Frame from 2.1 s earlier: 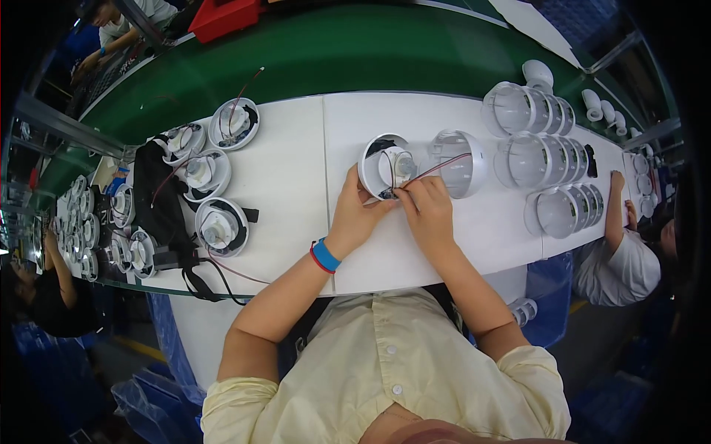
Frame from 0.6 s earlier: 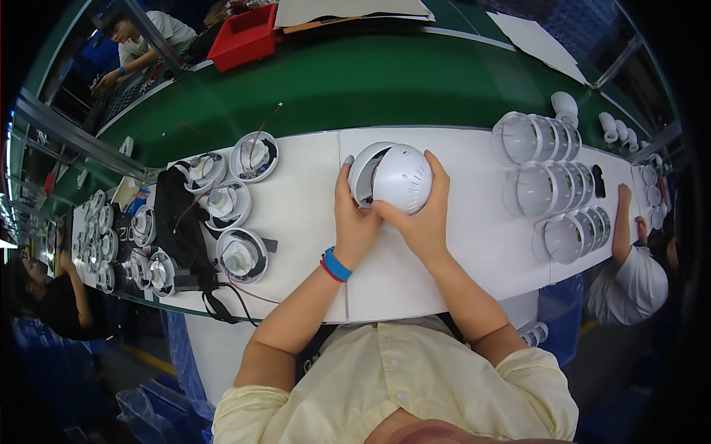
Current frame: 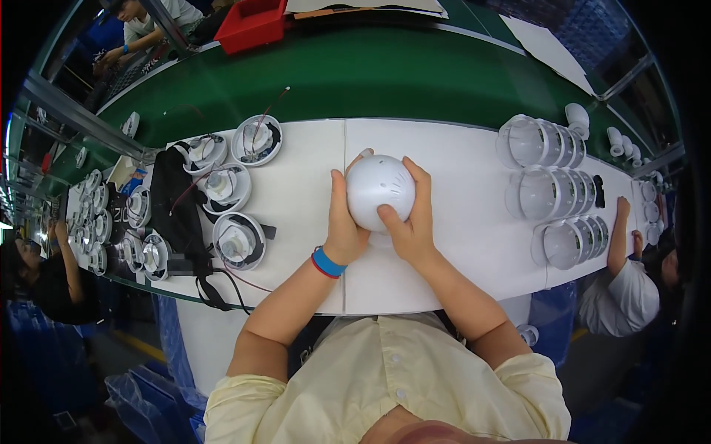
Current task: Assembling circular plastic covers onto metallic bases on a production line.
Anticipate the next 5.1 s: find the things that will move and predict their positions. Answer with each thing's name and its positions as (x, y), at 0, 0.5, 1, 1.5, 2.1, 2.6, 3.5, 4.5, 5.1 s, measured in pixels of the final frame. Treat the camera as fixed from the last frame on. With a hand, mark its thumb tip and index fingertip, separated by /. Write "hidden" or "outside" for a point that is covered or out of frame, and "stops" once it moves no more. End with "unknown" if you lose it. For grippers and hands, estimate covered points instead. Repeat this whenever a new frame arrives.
white plastic dome cover: (381, 192) (412, 82) (450, 80) stops
round base with speaker and wires: (257, 140) (257, 140) (252, 141) (357, 211) (345, 222) (345, 222) (345, 222) (368, 221) (362, 224)
white plastic dome cover: (534, 194) (534, 194) (534, 194) (534, 194) (504, 209) (453, 187) (426, 243) (430, 218) (388, 202)
left hand: (332, 168)/(374, 155) (356, 166)/(349, 152) (361, 186)/(368, 176) (352, 165)/(337, 141) (402, 206)/(414, 186) (403, 204)/(400, 210) (410, 217)/(411, 217) (357, 236)/(357, 195) (379, 239)/(372, 188)
right hand: (377, 208)/(407, 161) (417, 63)/(425, 73) (286, 134)/(294, 126) (365, 194)/(359, 193) (511, 218)/(528, 185) (481, 188)/(463, 159) (447, 253)/(416, 197) (420, 251)/(449, 188) (379, 238)/(421, 179)

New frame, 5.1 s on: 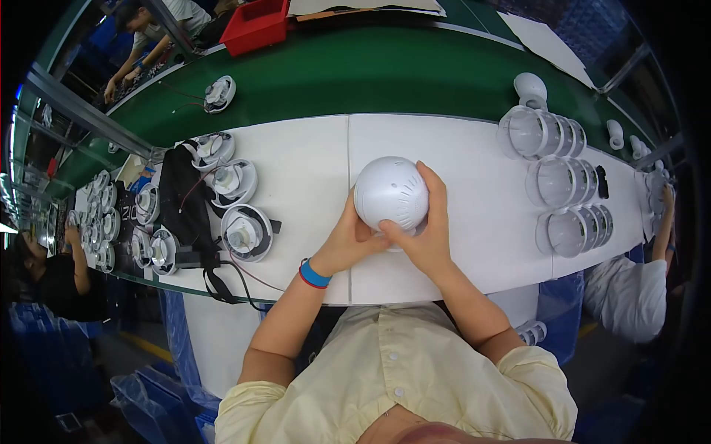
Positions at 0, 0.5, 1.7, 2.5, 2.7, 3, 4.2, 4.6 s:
white plastic dome cover: (392, 194) (367, 192) (547, 96) stops
round base with speaker and wires: (232, 182) (232, 182) (270, 151) (379, 193) stops
white plastic dome cover: (522, 132) (522, 132) (522, 132) (523, 128) (507, 146) (476, 185) (426, 223) (426, 230)
left hand: (383, 227)/(375, 177) (333, 160)/(372, 157) (379, 210)/(385, 206) (435, 251)/(446, 235) (419, 223)/(439, 203) (403, 201)/(402, 199) (399, 196)/(394, 196) (388, 201)/(389, 196)
right hand: (383, 226)/(422, 167) (377, 195)/(390, 150) (305, 138)/(309, 137) (528, 120)/(532, 103) (521, 139)/(517, 120) (483, 210)/(487, 154) (450, 225)/(411, 178) (442, 234)/(413, 181)

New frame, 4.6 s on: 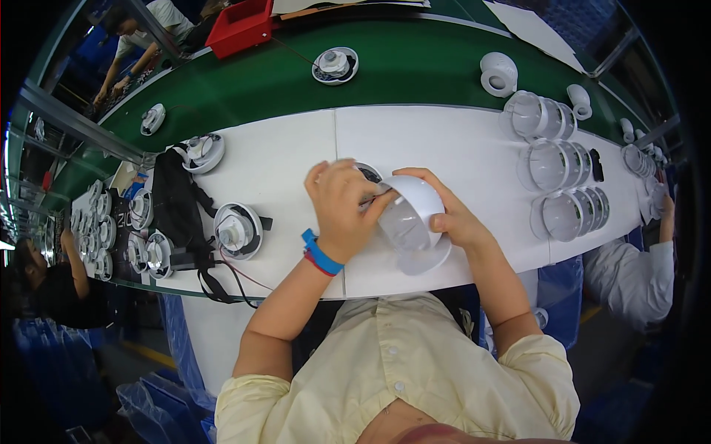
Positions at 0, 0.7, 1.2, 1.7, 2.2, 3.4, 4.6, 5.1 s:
round base with speaker and wires: (366, 176) (372, 193) (366, 171) hidden hidden hidden hidden hidden
white plastic dome cover: (414, 219) (427, 192) (414, 179) (366, 196) (349, 183) (409, 52) stops
round base with speaker and wires: (238, 231) (238, 231) (238, 231) (238, 231) (238, 231) (303, 174) (342, 176) (342, 176)
white plastic dome cover: (523, 115) (523, 115) (523, 115) (523, 115) (523, 115) (523, 115) (465, 163) (400, 208)
left hand: (377, 192)/(377, 187) (355, 210)/(349, 175) (387, 198)/(364, 155) (325, 169)/(367, 152) (332, 156)/(375, 162) (398, 227)/(411, 215) (388, 191)/(388, 191) (374, 181)/(369, 180)
right hand: (431, 222)/(401, 171) (415, 220)/(429, 159) (382, 209)/(430, 158) (363, 231)/(403, 171) (374, 168)/(376, 147) (335, 163)/(329, 154) (469, 189)/(472, 129) (423, 215)/(385, 161)

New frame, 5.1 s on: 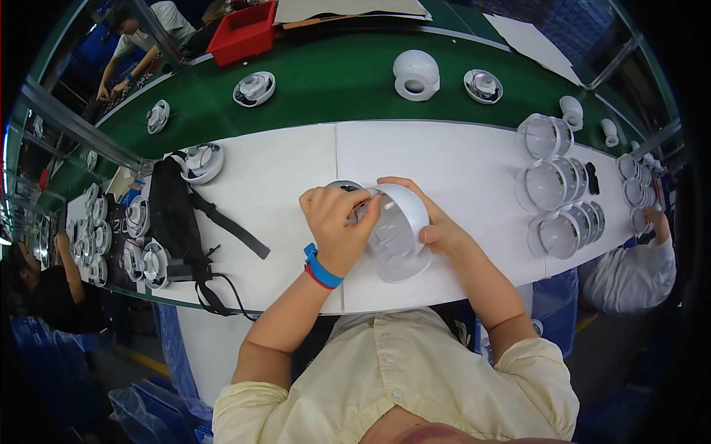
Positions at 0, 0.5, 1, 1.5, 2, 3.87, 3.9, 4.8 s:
round base with speaker and wires: (345, 191) (345, 191) (345, 191) (353, 214) (368, 207) (338, 166) (338, 166) hidden
white plastic dome cover: (399, 228) (395, 228) (407, 219) (404, 203) (430, 188) (390, 166) (386, 168) (344, 190)
left hand: (373, 199)/(369, 198) (373, 202)/(371, 200) (345, 198)/(335, 185) (343, 232)/(334, 190) (359, 231)/(348, 195) (350, 190)/(332, 159) (350, 190)/(330, 159) (305, 174)/(341, 156)
right hand: (422, 235)/(384, 178) (417, 239)/(383, 185) (420, 236)/(399, 175) (402, 230)/(404, 167) (421, 219)/(445, 174) (375, 190)/(404, 131) (370, 197)/(403, 137) (350, 205)/(374, 156)

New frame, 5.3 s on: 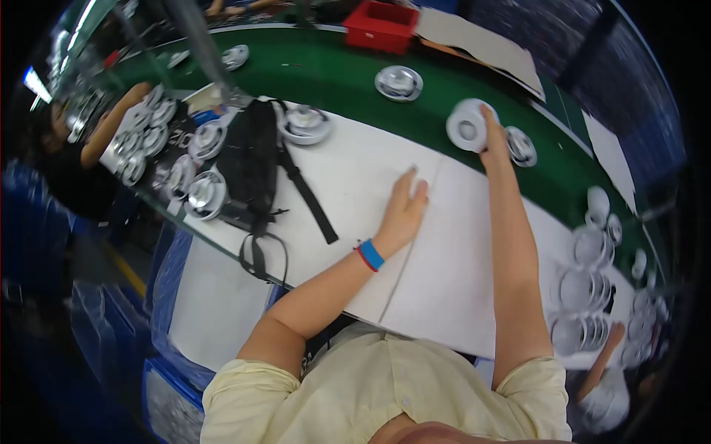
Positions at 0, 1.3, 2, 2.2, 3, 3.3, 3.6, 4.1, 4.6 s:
white plastic dome cover: (471, 125) (573, 186) stops
round base with speaker and wires: (303, 124) (426, 233) (436, 229) stops
white plastic dome cover: (574, 290) (574, 290) (544, 277) (523, 282) (473, 269) (470, 270) (466, 272) stops
left hand: (416, 183)/(415, 172) (453, 285)/(459, 261) (447, 260)/(462, 260) (445, 258)/(455, 257) (448, 237)/(445, 233) (445, 238)/(444, 236) (444, 238)/(445, 238) (449, 243)/(446, 241) (449, 246)/(445, 245)
right hand: (483, 110)/(480, 118) (433, 209)/(421, 213) (547, 280)/(558, 262) (513, 305)/(541, 261) (482, 291)/(466, 226) (480, 291)/(466, 226) (475, 292)/(465, 229) stops

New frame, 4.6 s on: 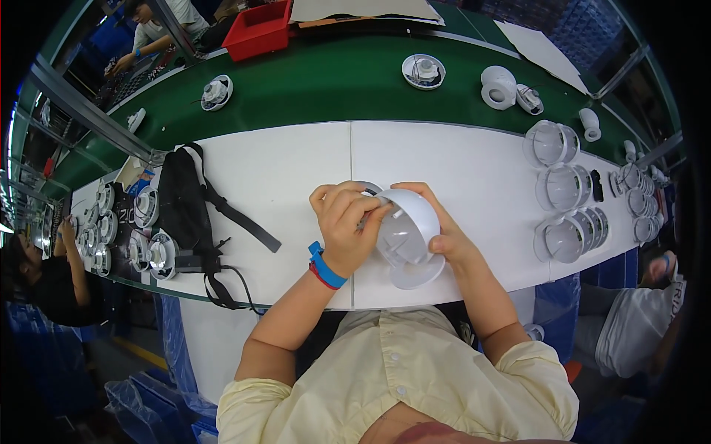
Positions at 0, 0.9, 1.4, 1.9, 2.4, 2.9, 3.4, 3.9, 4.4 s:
round base with speaker and wires: (366, 191) (364, 211) (369, 208) (364, 197) hidden hidden hidden hidden hidden
white plastic dome cover: (409, 232) (421, 213) (420, 213) (396, 205) (380, 213) (377, 164) (413, 74) (444, 77) (444, 77)
round base with speaker and wires: (217, 92) (217, 92) (217, 92) (217, 92) (217, 92) (217, 92) (217, 92) (308, 67) (375, 192)
left hand: (386, 206)/(377, 207) (351, 231)/(349, 188) (356, 226)/(354, 189) (382, 225)/(368, 182) (342, 190)/(376, 174) (332, 151)/(367, 158) (371, 184)/(366, 170) (331, 171)/(325, 158) (422, 264)/(422, 239)
right hand: (431, 244)/(397, 185) (415, 244)/(424, 178) (415, 249)/(428, 180) (379, 234)/(429, 182) (378, 237)/(413, 187) (388, 132)/(385, 129) (402, 55)/(432, 46) (336, 91)/(334, 83) (369, 190)/(355, 176)

